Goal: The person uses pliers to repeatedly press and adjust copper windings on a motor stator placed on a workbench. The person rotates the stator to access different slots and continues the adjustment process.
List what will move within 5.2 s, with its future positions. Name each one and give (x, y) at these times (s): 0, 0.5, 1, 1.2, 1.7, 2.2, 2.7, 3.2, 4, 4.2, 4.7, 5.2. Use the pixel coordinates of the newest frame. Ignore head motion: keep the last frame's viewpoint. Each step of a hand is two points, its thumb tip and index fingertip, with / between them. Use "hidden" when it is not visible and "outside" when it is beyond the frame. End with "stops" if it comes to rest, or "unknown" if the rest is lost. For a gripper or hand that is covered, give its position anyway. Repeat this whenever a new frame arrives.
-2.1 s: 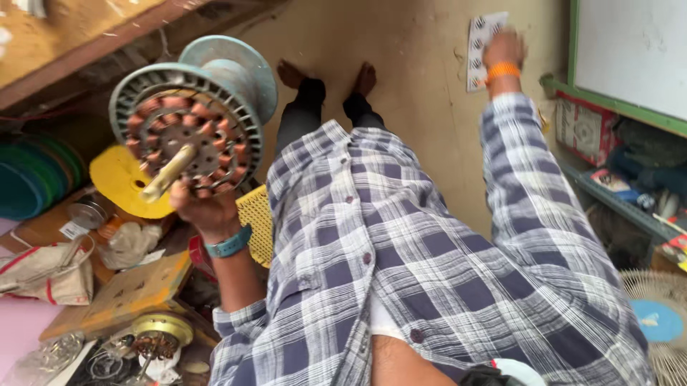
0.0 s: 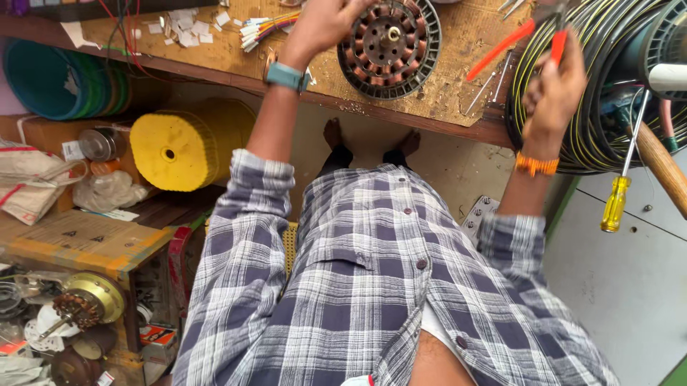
copper-wound motor stator on blue spool: (388, 41) (358, 37) (359, 38) (359, 40) (368, 48) (352, 41) (351, 22) (351, 22) (371, 34) (373, 35) (368, 26) (368, 26)
red-handled pliers: (540, 29) (400, 112) (382, 118) (378, 118) (377, 110) (382, 107) (372, 91) (381, 99) (378, 103) stops
left hand: outside (378, 31)/(369, 7) (379, 40)/(379, 15) (379, 47)/(378, 15) (370, 44)/(375, 28) (341, 50)/(339, 20) (348, 143)/(351, 143) (360, 155)/(350, 156) (396, 7)/(397, 11) (395, 9)/(393, 12) (326, 60)/(321, 47) (354, 131)/(337, 136)
right hand: (547, 64)/(571, 32) (422, 134)/(419, 105) (405, 139)/(398, 114) (402, 138)/(395, 113) (394, 122)/(393, 99) (404, 121)/(401, 95) (395, 99)/(393, 77) (385, 108)/(362, 117) (400, 116)/(400, 97) (395, 110)/(392, 83) (392, 112)/(385, 93) (380, 101)/(347, 113)

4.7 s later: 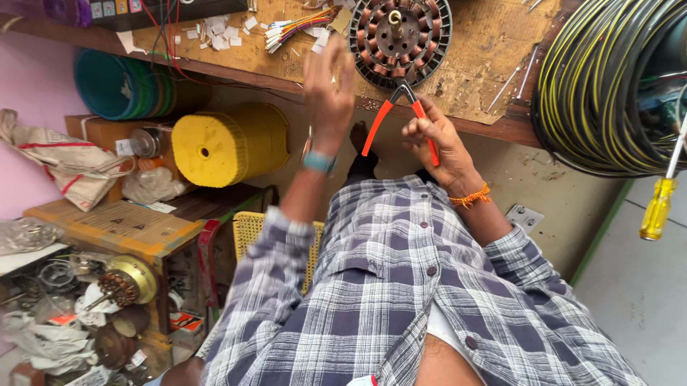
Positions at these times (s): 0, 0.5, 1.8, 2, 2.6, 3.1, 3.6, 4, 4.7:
copper-wound motor stator on blue spool: (398, 36) (398, 36) (411, 40) (415, 38) (402, 34) (405, 34) (401, 29) (401, 29) hidden
red-handled pliers: (400, 110) (404, 108) (420, 114) (420, 113) (408, 101) (410, 100) (403, 97) (411, 100) (407, 109)
left hand: (356, 66)/(351, 52) (382, 138)/(364, 142) (435, 20)/(430, 23) (444, 17)/(430, 22) (422, 11)/(420, 9) (430, 16)/outside (363, 51)/(356, 32) (398, 144)/(379, 149) unknown
right hand: (422, 119)/(415, 99) (411, 108)/(375, 119) (423, 121)/(420, 141) (422, 123)/(414, 140) (426, 103)/(424, 82) (431, 103)/(420, 82) (422, 102)/(415, 85) (425, 94)/(384, 110) (408, 109)/(400, 126)

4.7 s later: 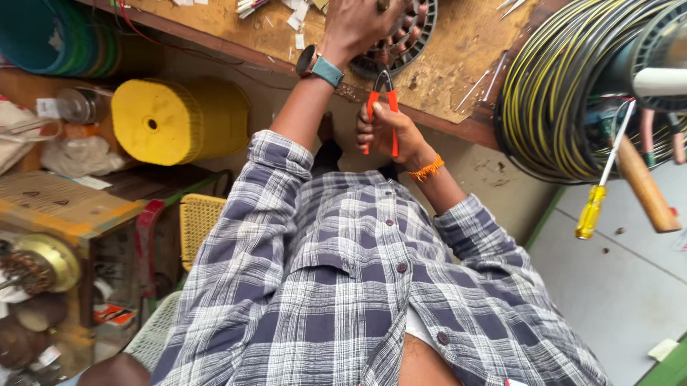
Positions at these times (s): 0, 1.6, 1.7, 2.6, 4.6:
red-handled pliers: (382, 103) (381, 87) (383, 83) (387, 86) (413, 109)
right hand: (383, 103)/(374, 119) (393, 90)/(395, 66) (400, 81)/(404, 68) (398, 102)/(409, 67) (430, 90)/(426, 74)

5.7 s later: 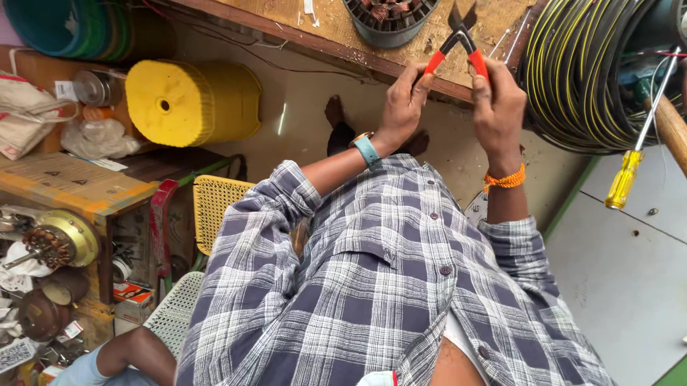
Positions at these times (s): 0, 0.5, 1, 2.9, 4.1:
copper-wound motor stator on blue spool: (390, 9) (390, 9) (390, 9) outside outside
red-handled pliers: (458, 49) (392, 92) (403, 87) (424, 65) (429, 51)
left hand: (428, 74)/(429, 70) (428, 75)/(454, 58) (434, 69)/(451, 53) outside outside
right hand: (478, 72)/(475, 60) (396, 134)/(390, 102) (406, 126)/(406, 97) (449, 76)/(440, 72) (460, 53)/(443, 41)

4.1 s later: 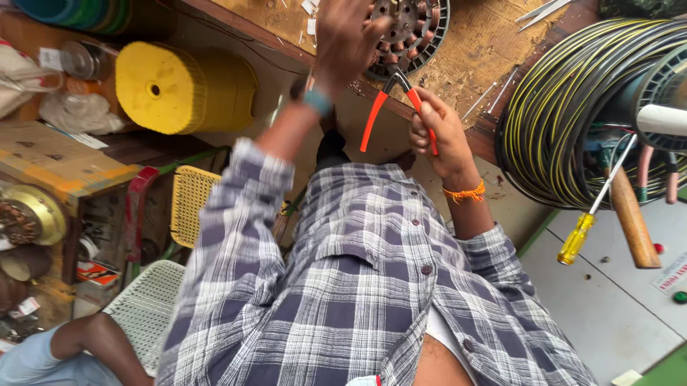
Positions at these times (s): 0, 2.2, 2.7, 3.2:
right hand: (424, 106)/(412, 89) (404, 116)/(398, 115) (404, 111)/(386, 123) (406, 107)/(391, 97)

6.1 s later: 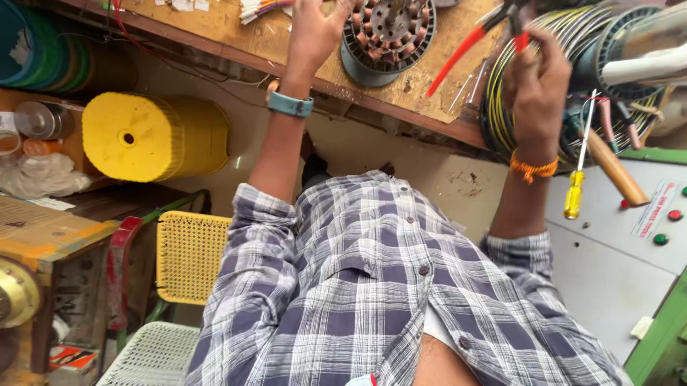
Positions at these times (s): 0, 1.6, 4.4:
copper-wound motor stator on blue spool: (390, 26) (392, 41) hidden
red-handled pliers: (499, 26) (397, 96) (404, 101)
left hand: outside (364, 19)/(362, 25) unknown
right hand: (524, 48)/(518, 37) (416, 103)/(408, 87) (425, 101)/(412, 99)

